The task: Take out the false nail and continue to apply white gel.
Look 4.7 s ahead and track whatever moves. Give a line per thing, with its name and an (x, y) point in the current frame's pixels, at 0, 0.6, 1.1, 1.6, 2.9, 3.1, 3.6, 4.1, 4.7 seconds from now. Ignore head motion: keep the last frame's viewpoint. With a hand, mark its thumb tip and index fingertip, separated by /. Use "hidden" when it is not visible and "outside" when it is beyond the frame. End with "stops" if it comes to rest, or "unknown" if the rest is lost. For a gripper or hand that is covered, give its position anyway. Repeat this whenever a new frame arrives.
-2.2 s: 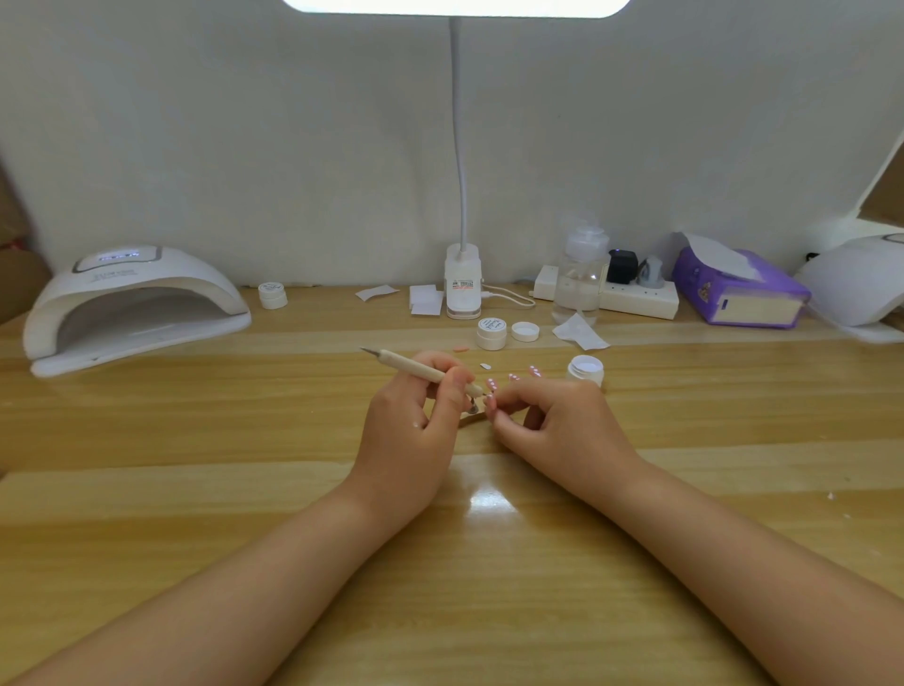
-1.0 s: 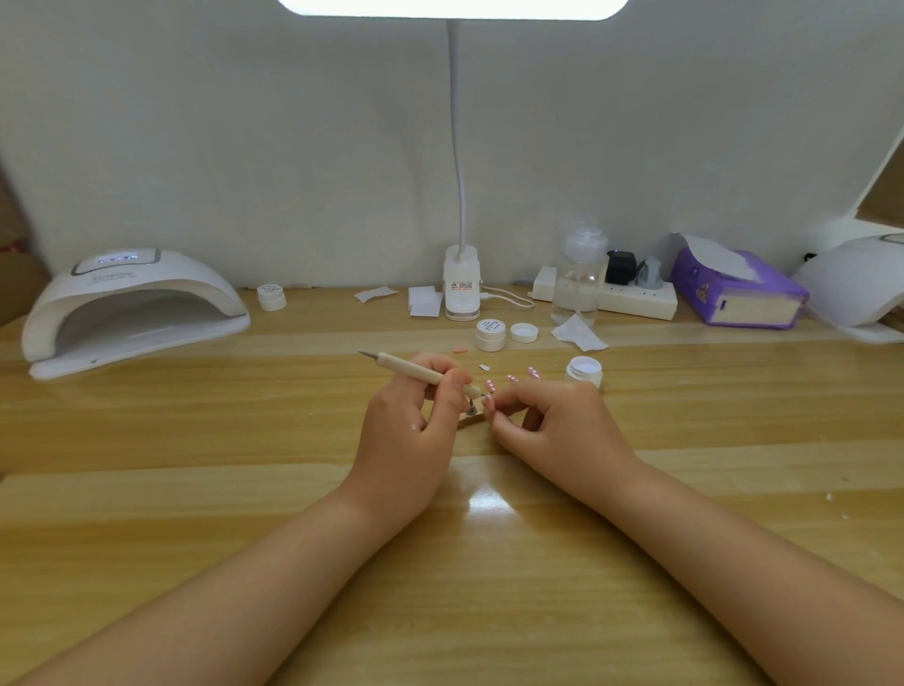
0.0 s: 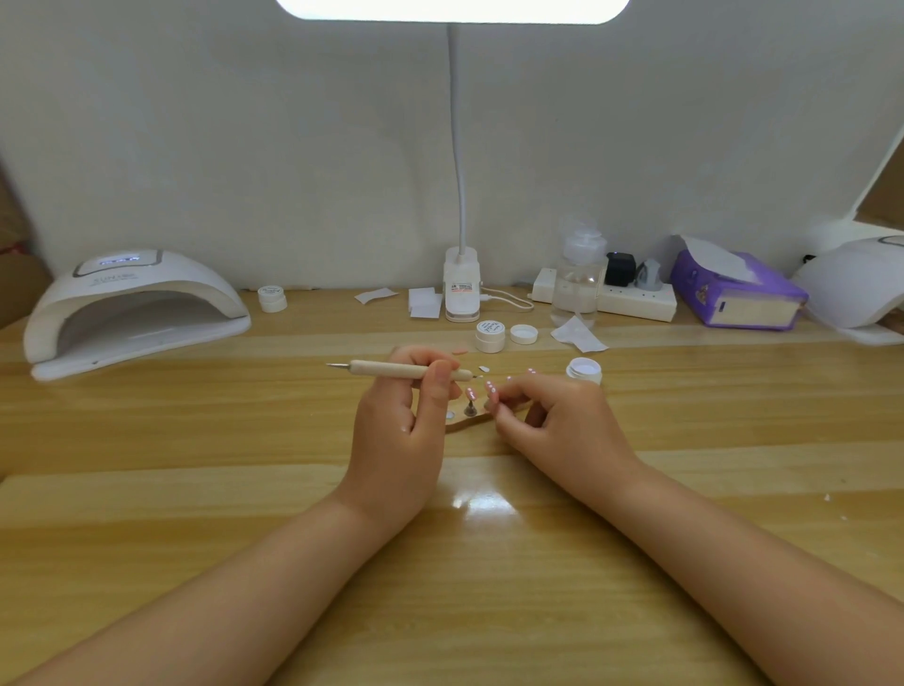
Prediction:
cream double-ended dotting tool: (404, 371) (423, 377) (426, 376) (425, 375) (370, 358) (371, 357) (372, 358) (369, 358) (379, 360)
open jar of white gel: (583, 371) (583, 371) (583, 371) (583, 371) (583, 371) (583, 371) (583, 371) (583, 371) (580, 353)
pink dotted false nail on metal peg: (493, 397) (491, 394) (490, 395) (490, 395) (442, 411) (442, 413) (445, 403) stops
left hand: (443, 357)/(460, 362) (462, 370)/(478, 382) (464, 371)/(479, 381) (463, 370)/(475, 382) (399, 341)/(417, 346) (400, 340)/(419, 348) (402, 341)/(421, 349) (399, 341)/(420, 349) (415, 342)/(431, 352)
right hand: (495, 406)/(483, 402) (495, 408)/(480, 403) (493, 408)/(480, 402) (495, 407)/(479, 399) (447, 411)/(435, 411) (447, 411)/(434, 407) (448, 405)/(454, 421) (572, 347)/(602, 317) (561, 367)/(584, 350)

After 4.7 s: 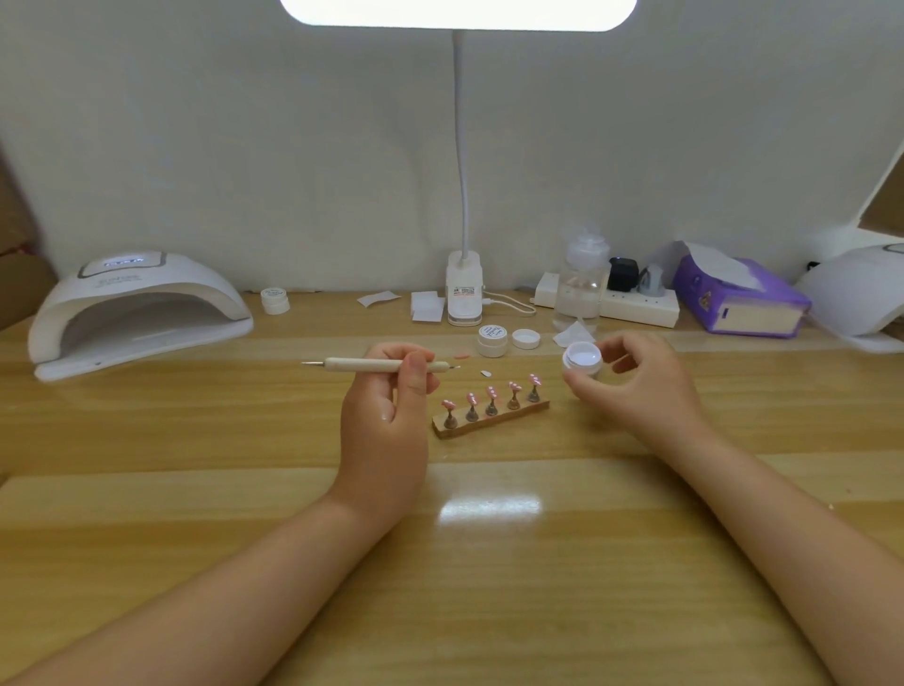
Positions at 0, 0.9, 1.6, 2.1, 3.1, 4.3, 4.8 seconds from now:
cream double-ended dotting tool: (381, 365) (430, 380) (391, 366) (403, 371) (387, 367) stops
open jar of white gel: (582, 359) (490, 413) (487, 412) (487, 410) (575, 368) (576, 382) (576, 382)
left hand: (417, 347)/(433, 357) (459, 377)/(470, 394) (423, 352)/(441, 366) (429, 360)/(448, 374) (424, 353)/(441, 359) stops
right hand: (563, 372)/(587, 356) (476, 437)/(495, 404) (470, 438)/(494, 408) (469, 436)/(492, 408) (557, 367)/(586, 364) (460, 418)/(467, 422) (449, 420)/(440, 415)

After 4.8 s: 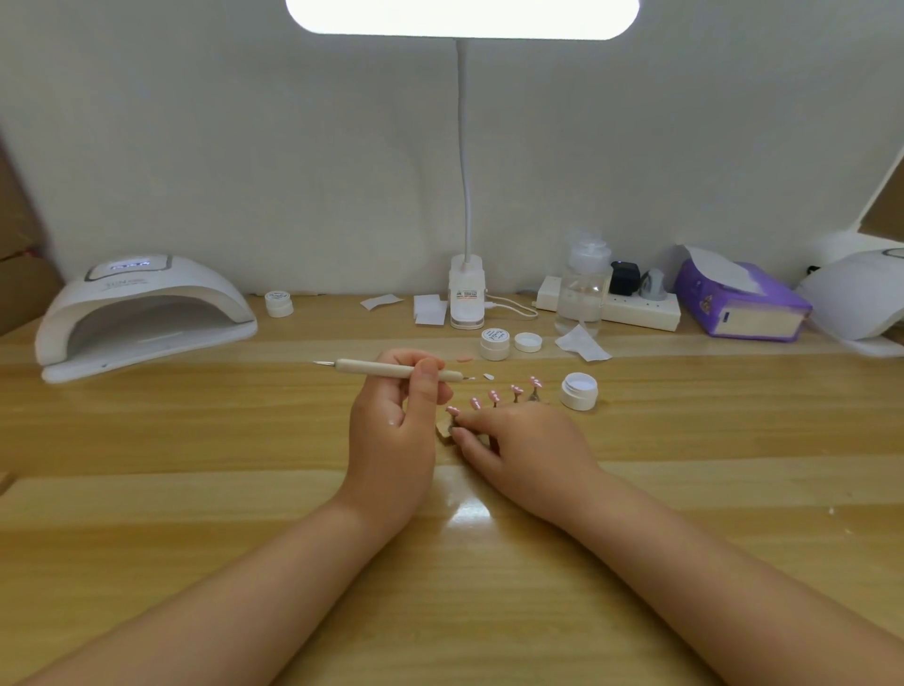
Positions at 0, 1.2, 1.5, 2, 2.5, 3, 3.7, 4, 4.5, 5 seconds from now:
cream double-ended dotting tool: (394, 371) (395, 371) (393, 372) (409, 382) (414, 384) (416, 384) (416, 384) (416, 384) (412, 384) (389, 374)
pink dotted false nail on metal peg: (453, 413) (469, 417) (486, 403) (488, 393) (487, 394) (487, 396) (486, 396) (486, 396) (489, 392) (485, 386)
left hand: (427, 359)/(441, 366) (428, 358)/(441, 367) (427, 358)/(440, 364) (440, 369)/(459, 377) (448, 371)/(466, 380) (449, 372)/(466, 381) (450, 372)/(467, 380) (449, 372)/(467, 381) (447, 365)/(465, 369) (421, 353)/(439, 349)
right hand: (453, 423)/(443, 418) (467, 414)/(474, 428) (480, 411)/(484, 417) (481, 404)/(481, 404) (484, 402)/(483, 400) (482, 404)/(481, 399) (484, 404)/(482, 400) (482, 405)/(481, 400) (484, 401)/(485, 399) (480, 397)/(482, 391)

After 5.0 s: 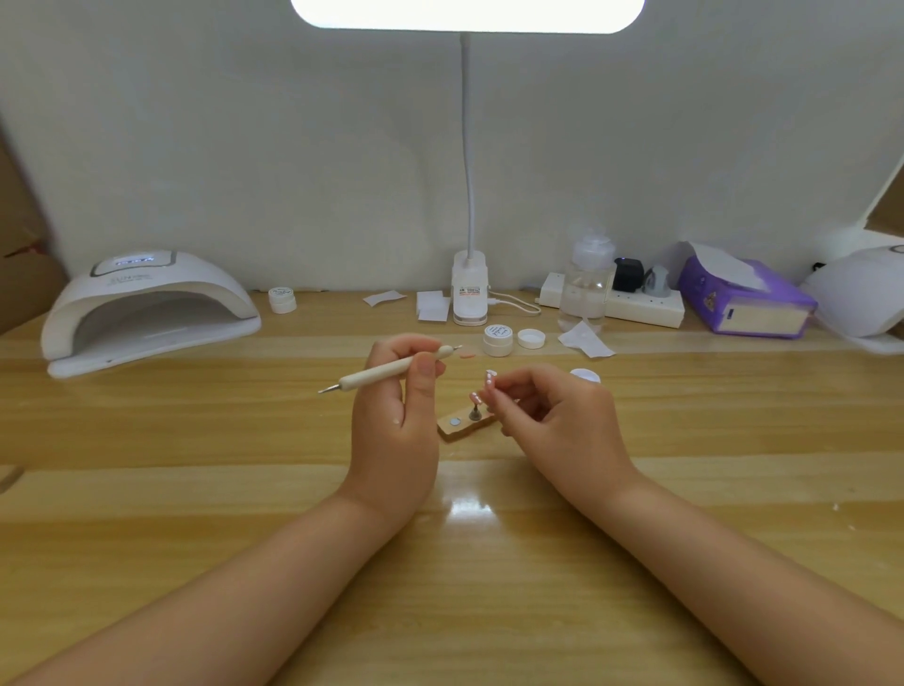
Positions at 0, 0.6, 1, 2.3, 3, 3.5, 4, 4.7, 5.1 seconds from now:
cream double-ended dotting tool: (393, 369) (382, 364) (391, 365) (410, 379) (413, 378) (413, 379) (411, 378) (377, 365) (364, 363)
pink dotted false nail on metal peg: (489, 380) (452, 416) (494, 385) (489, 385) (489, 384) (489, 384) (488, 384) (498, 367) (447, 416)
left hand: (424, 348)/(443, 344) (411, 347)/(432, 346) (425, 349)/(445, 359) (459, 365)/(465, 378) (460, 364)/(465, 378) (454, 368)/(464, 379) (455, 364)/(463, 378) (416, 348)/(426, 355) (397, 344)/(410, 352)
right hand: (484, 392)/(485, 387) (450, 424)/(449, 423) (485, 394)/(494, 397) (484, 398)/(484, 390) (484, 397)/(485, 390) (483, 398)/(485, 389) (482, 397)/(483, 390) (486, 375)/(491, 370) (447, 418)/(443, 420)

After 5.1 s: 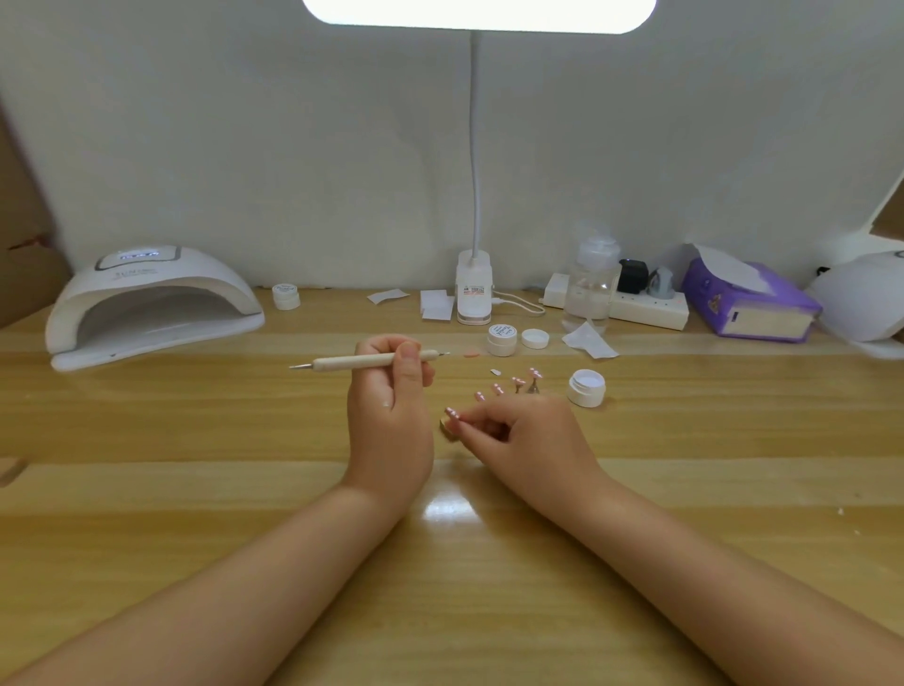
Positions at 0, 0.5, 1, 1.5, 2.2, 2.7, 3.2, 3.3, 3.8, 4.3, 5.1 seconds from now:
cream double-ended dotting tool: (370, 361) (378, 361) (379, 362) (377, 361) (386, 363) (434, 373) (447, 379) (449, 379) (445, 377) (408, 362) (389, 354)
open jar of white gel: (586, 388) (586, 388) (586, 388) (586, 388) (580, 365) (516, 405) (512, 408) (512, 408) (511, 409) (513, 402) (590, 368)
left hand: (403, 342)/(417, 350) (412, 345)/(427, 353) (414, 346)/(428, 354) (411, 344)/(425, 355) (429, 349)/(440, 358) (481, 375)/(484, 381) (492, 379)/(497, 391) (492, 382)/(497, 391) (488, 377)/(493, 387) (450, 348)/(461, 360) (424, 340)/(438, 358)
right hand: (452, 416)/(448, 419) (452, 420)/(456, 421) (458, 411)/(460, 426) (562, 358)/(605, 306) (553, 380)/(572, 367) (499, 431)/(519, 403) (495, 430)/(515, 405) (494, 430)/(515, 405) (494, 430)/(515, 405) (493, 427)/(518, 405) (571, 371)/(598, 363)

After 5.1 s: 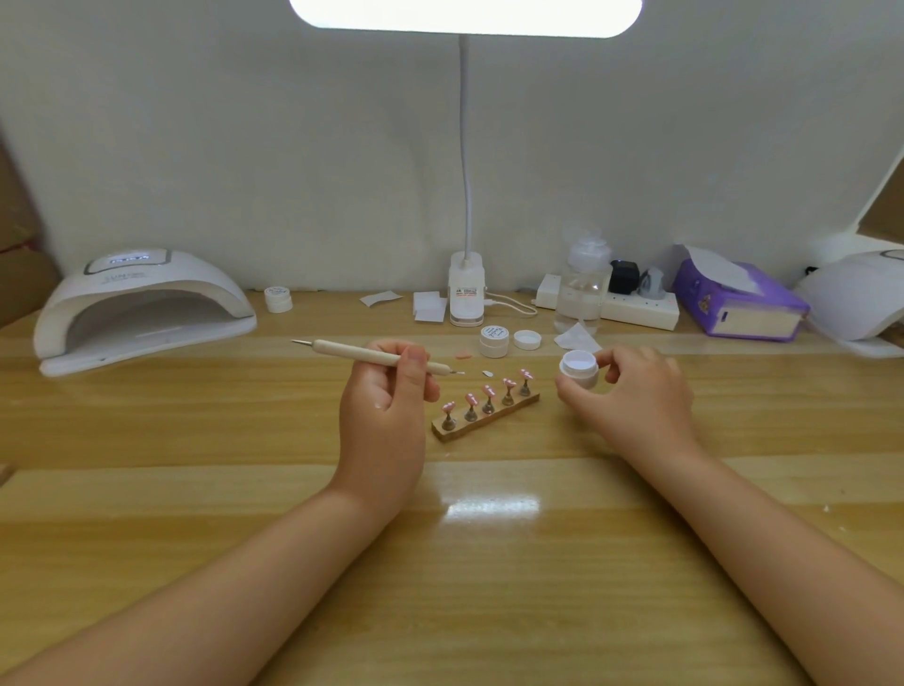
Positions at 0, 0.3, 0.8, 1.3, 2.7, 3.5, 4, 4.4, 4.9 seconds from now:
cream double-ended dotting tool: (379, 356) (379, 359) (371, 362) (375, 362) (419, 375) stops
pink dotted false nail on metal peg: (449, 410) (449, 410) (449, 410) (450, 408) (493, 393) stops
left hand: (414, 342)/(428, 361) (414, 344)/(428, 362) (405, 344)/(417, 361) (409, 349)/(419, 362) (462, 366)/(468, 378) stops
right hand: (563, 372)/(589, 364) (570, 390)/(584, 379) (450, 417)/(461, 424) (439, 414)/(436, 414) (491, 402)/(493, 400) stops

